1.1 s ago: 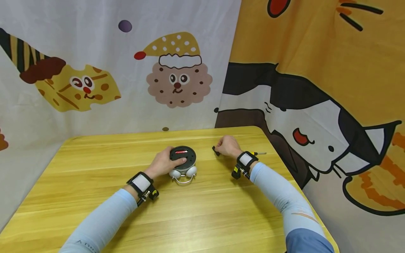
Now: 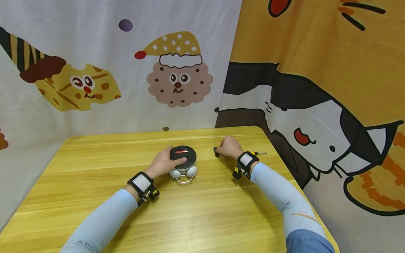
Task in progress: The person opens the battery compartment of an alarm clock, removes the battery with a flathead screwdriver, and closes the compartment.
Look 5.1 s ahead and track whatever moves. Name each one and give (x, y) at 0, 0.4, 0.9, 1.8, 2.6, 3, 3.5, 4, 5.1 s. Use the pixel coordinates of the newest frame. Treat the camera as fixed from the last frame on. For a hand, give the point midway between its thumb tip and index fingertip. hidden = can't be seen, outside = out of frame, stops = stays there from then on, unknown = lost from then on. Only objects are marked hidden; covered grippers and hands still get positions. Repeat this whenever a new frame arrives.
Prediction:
yellow flathead screwdriver: (256, 153) (256, 153) hidden hidden (250, 154) (249, 153) (249, 152) (248, 150) (238, 141)
right hand: (220, 153) (220, 152) (224, 148) (236, 153) (245, 156) (245, 156) (244, 154) (242, 152) (233, 141)

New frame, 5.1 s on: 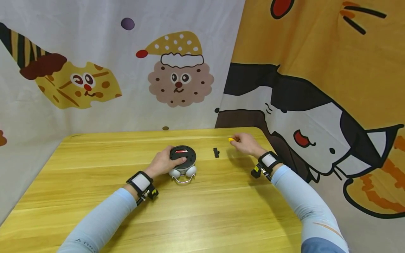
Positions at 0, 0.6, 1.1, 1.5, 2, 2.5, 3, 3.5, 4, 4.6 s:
yellow flathead screwdriver: (239, 142) (235, 139) (233, 136) (230, 136) (228, 134) (225, 133) (222, 136) (215, 134) (206, 137) (199, 137)
right hand: (233, 142) (231, 137) (229, 134) (224, 132) (223, 131) (221, 128) (220, 127) (216, 126) (205, 129) (199, 131)

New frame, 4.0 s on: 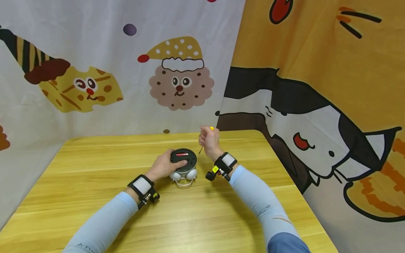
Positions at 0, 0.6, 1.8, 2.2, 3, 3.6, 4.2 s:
yellow flathead screwdriver: (206, 139) (199, 140) (196, 142) (198, 142) (199, 144) stops
right hand: (206, 132) (200, 133) (195, 136) (198, 136) (206, 136) stops

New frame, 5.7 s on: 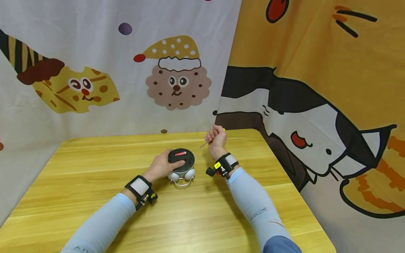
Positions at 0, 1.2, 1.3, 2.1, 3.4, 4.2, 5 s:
yellow flathead screwdriver: (213, 138) (227, 139) (228, 139) (230, 139) (234, 152) (238, 154) (238, 154)
right hand: (217, 130) (231, 131) (232, 131) (234, 133) (237, 152) (240, 156) (240, 152)

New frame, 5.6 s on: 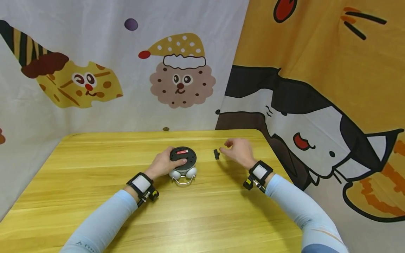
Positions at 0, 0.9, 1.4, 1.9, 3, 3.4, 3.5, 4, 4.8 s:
red battery: (182, 152) (182, 152) (182, 152) (182, 152) (183, 152) (182, 151) (183, 151) (183, 151) (195, 141)
right hand: (225, 148) (201, 152) (193, 152) (191, 151) (188, 153) (187, 152) (187, 151) (186, 153) (199, 142)

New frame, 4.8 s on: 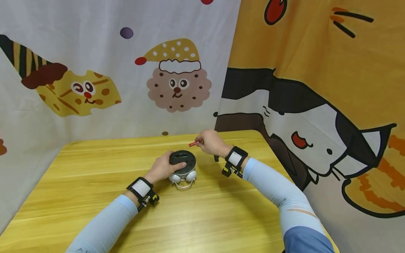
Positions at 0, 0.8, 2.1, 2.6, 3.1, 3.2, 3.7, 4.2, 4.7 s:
red battery: (194, 143) (218, 144) (227, 153) stops
right hand: (197, 144) (221, 144) (231, 153) (233, 155) (233, 155) (232, 155) (231, 154) (230, 154) (224, 152)

